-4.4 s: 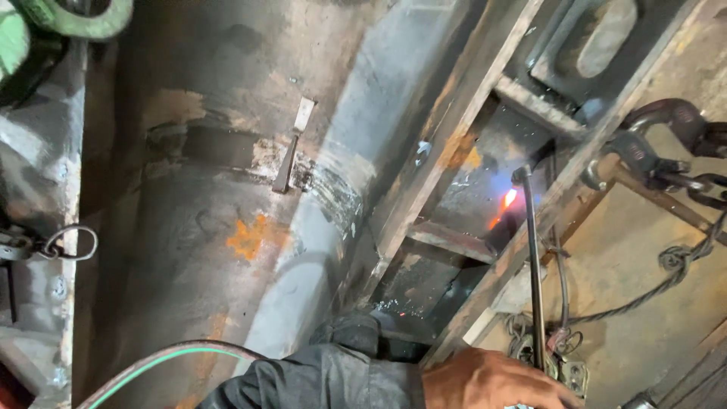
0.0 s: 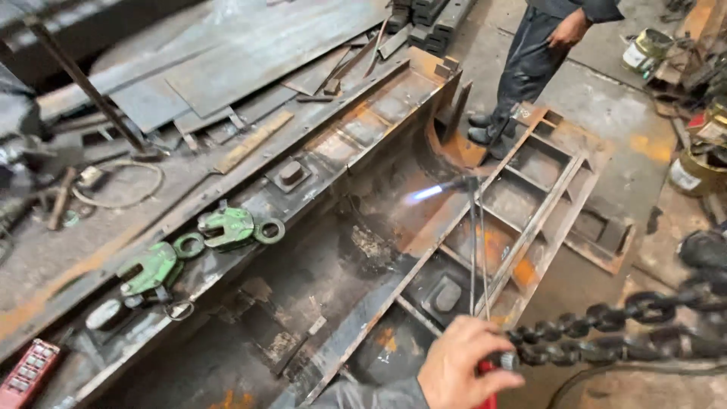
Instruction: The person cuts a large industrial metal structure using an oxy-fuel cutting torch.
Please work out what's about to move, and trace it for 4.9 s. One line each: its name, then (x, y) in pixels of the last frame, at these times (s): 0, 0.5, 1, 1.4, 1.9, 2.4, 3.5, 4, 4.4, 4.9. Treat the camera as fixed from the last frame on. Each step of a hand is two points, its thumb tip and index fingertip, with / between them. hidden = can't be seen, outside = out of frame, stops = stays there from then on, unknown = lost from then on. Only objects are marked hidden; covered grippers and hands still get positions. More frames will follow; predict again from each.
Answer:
red-handled oxy-fuel cutting torch: (486, 358) (463, 388) outside outside outside outside outside stops
left hand: (518, 387)/(503, 350) outside outside outside outside outside outside stops

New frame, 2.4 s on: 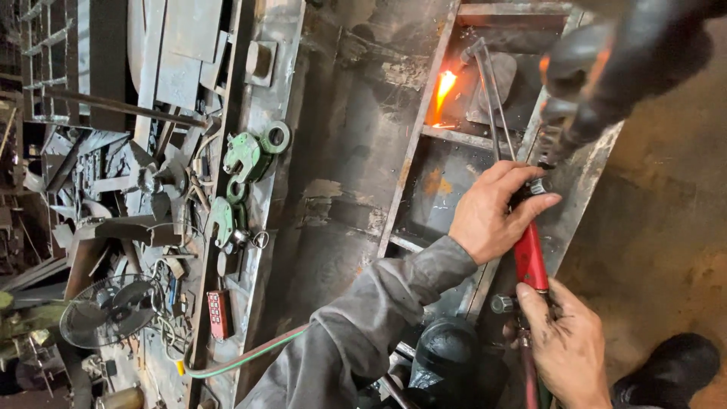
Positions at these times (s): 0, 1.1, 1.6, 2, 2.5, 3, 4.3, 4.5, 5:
red-handled oxy-fuel cutting torch: (525, 224) (528, 228) (526, 231) (524, 232) (521, 231) (519, 232) (519, 232) (520, 233) (519, 239)
left hand: (555, 203)/(540, 174) (555, 204)/(545, 173) (552, 206)/(541, 176) (553, 207)/(542, 178) (548, 206)/(543, 175) (546, 205)/(543, 178) (545, 207)/(543, 181) (543, 207)/(545, 178) (538, 211)/(537, 188)
right hand: (523, 289)/(517, 284) (520, 290)/(516, 280) (517, 291)/(510, 283) (515, 291)/(505, 295) (511, 290)/(505, 292) (509, 289)/(501, 292) (505, 290)/(500, 284) (504, 288)/(500, 284) (507, 297)/(508, 284)

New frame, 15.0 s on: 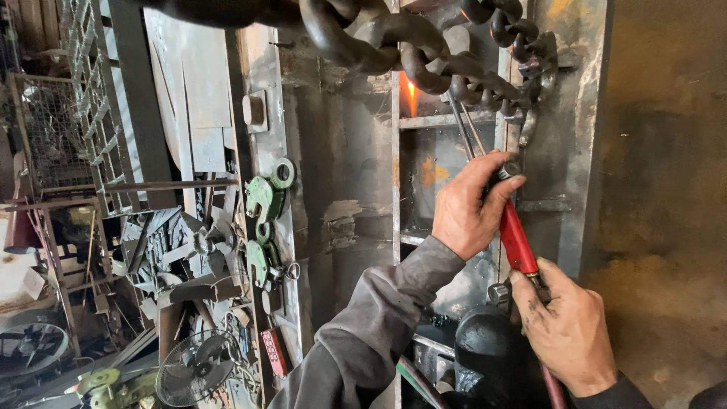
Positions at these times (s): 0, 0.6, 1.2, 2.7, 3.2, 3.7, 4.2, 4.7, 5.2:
red-handled oxy-fuel cutting torch: (508, 211) (508, 212) (510, 213) (511, 220) (498, 204) (511, 212) (487, 204) stops
left hand: (518, 181)/(507, 156) (518, 182)/(507, 157) (520, 182)/(509, 157) (522, 190)/(511, 164) (507, 177)/(492, 159) (516, 187)/(502, 165) (496, 184)/(482, 159) stops

